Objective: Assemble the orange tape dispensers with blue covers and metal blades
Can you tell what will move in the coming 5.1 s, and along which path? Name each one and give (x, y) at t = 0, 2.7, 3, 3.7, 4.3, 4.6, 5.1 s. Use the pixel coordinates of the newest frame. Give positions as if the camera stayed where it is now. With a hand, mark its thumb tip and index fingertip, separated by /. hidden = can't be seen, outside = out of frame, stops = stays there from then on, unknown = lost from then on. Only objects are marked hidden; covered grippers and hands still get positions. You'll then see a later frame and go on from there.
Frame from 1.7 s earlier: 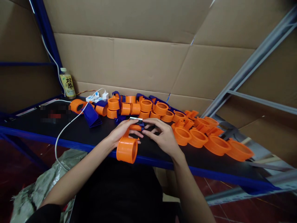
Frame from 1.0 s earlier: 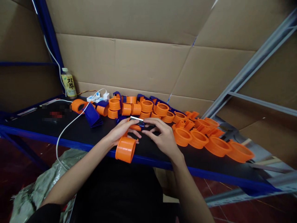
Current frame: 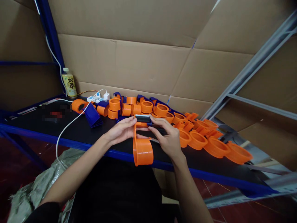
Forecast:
orange tape dispenser body: (142, 146) (121, 138) (120, 130) (134, 123) (134, 123) (135, 124) (132, 124)
blue dispenser cover: (92, 114) hidden (118, 93) (136, 107) (137, 109) (137, 109) (139, 116)
small blue end cap: (149, 125) hidden hidden (116, 104) (117, 104) (118, 104) (120, 109)
left hand: (138, 119)/(146, 117) (122, 107)/(128, 104) (114, 99)/(129, 98) (121, 103)/(125, 102) (121, 103)/(125, 102) (122, 103)/(125, 102) (127, 110)/(125, 105)

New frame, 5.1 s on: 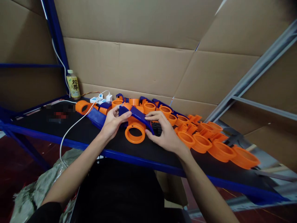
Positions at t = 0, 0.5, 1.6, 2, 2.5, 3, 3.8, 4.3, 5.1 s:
orange tape dispenser body: (135, 126) (136, 123) (143, 127) (144, 132) (146, 129) (155, 135) (188, 112) (179, 113) (179, 114)
blue dispenser cover: (142, 118) (147, 131) (155, 135) (153, 138) (155, 136) (156, 125) (182, 103) (176, 105) (177, 106)
small blue end cap: (123, 111) (127, 128) hidden hidden (137, 135) (132, 118) (174, 102) hidden hidden
left hand: (130, 112)/(127, 107) (139, 134)/(134, 109) (143, 147)/(145, 113) (144, 153)/(148, 118) (147, 144)/(145, 114) (140, 117)/(136, 115) (138, 119)/(145, 118) (143, 123)/(148, 125) (144, 125)/(149, 128)
right hand: (146, 129)/(145, 120) (144, 123)/(146, 119) (153, 126)/(157, 123) (153, 129)/(156, 126) (154, 126)/(153, 123) (152, 140)/(156, 120) (183, 109)/(186, 106) (174, 112)/(179, 105) (197, 123)/(197, 121)

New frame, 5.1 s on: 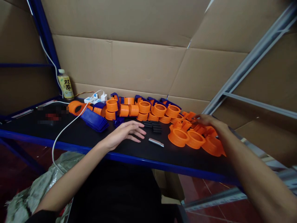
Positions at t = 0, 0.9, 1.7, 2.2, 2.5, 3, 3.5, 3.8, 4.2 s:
orange tape dispenser body: (197, 122) hidden (133, 143) (133, 145) (132, 148) (134, 156) (126, 141) (127, 141) (132, 142)
serrated metal blade: (156, 142) (156, 142) (153, 141) (152, 137) (152, 128) (142, 129) (132, 117) stops
left hand: (138, 124)/(144, 126) (141, 126)/(145, 123) (137, 119)/(136, 118) (140, 122)/(140, 119) (141, 125)/(141, 122) (146, 132)/(145, 132) (132, 118)/(134, 119) (132, 117)/(134, 118) (134, 119)/(134, 119)

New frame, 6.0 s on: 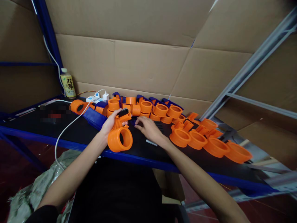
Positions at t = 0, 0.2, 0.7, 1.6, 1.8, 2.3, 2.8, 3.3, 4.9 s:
orange tape dispenser body: (120, 134) (124, 137) (124, 140) (124, 149) (127, 150) (132, 151) (155, 152) (137, 142) (133, 148)
blue dispenser cover: (95, 117) (95, 117) (95, 117) (95, 117) (95, 117) (95, 117) (95, 117) (95, 117) (93, 110)
small blue end cap: (137, 123) (137, 118) (136, 119) (140, 128) (141, 126) (140, 125) (152, 123) (139, 118) (118, 118)
serrated metal blade: hidden hidden hidden (137, 120) (136, 118) (135, 117) (140, 116) hidden (127, 113)
black roller: (123, 113) (126, 115) (128, 117) (134, 123) (135, 121) (135, 121) (144, 120) (133, 115) hidden
left hand: (123, 109)/(127, 110) (126, 111)/(130, 113) (128, 113)/(132, 115) (136, 119)/(137, 124) (139, 126)/(138, 122) (141, 125)/(138, 120) (138, 123)/(146, 117) (134, 116)/(135, 116) (116, 115)/(137, 114)
right hand: (136, 125)/(136, 125) (138, 121)/(139, 119) (136, 125)/(135, 112) (141, 132)/(141, 124) (143, 131)/(143, 122) (142, 130)/(141, 121) (152, 127)/(148, 116) (140, 148)/(137, 137) (100, 104)/(102, 103)

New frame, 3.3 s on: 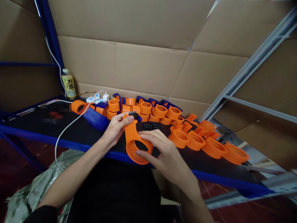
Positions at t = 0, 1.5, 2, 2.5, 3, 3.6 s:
orange tape dispenser body: (137, 142) (133, 148) (137, 136) (142, 134) (141, 134) (139, 131)
blue dispenser cover: (97, 118) (96, 110) (141, 106) (145, 118) (147, 125) (153, 139)
small blue end cap: (139, 118) (119, 119) (118, 113) (125, 113) (128, 118) (132, 139)
serrated metal blade: hidden (128, 114) hidden hidden hidden (130, 127)
left hand: (134, 117)/(135, 117) (117, 115)/(138, 115) (124, 112)/(130, 109) (130, 112)/(131, 111) (136, 120)/(131, 112) (144, 149)/(142, 119)
right hand: (140, 148)/(137, 137) (101, 104)/(103, 103) (150, 108)/(149, 107) (158, 125)/(155, 123) (155, 134)/(152, 128) (151, 131)/(153, 127)

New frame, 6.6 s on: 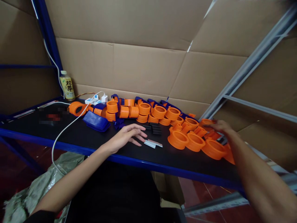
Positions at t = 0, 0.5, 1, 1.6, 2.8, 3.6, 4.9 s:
orange tape dispenser body: (208, 124) (185, 127) (135, 134) (131, 146) (131, 146) (134, 151) (113, 134)
serrated metal blade: (150, 144) (150, 144) (151, 144) (153, 131) (139, 123) (139, 123) hidden
black roller: (157, 132) (157, 132) (157, 132) hidden (156, 130) (139, 126) (118, 111)
left hand: (142, 128)/(145, 129) (144, 132)/(147, 124) (134, 117)/(136, 116) (140, 125)/(139, 127) (138, 125)/(141, 129) (141, 127)/(141, 126) (118, 108)/(121, 108)

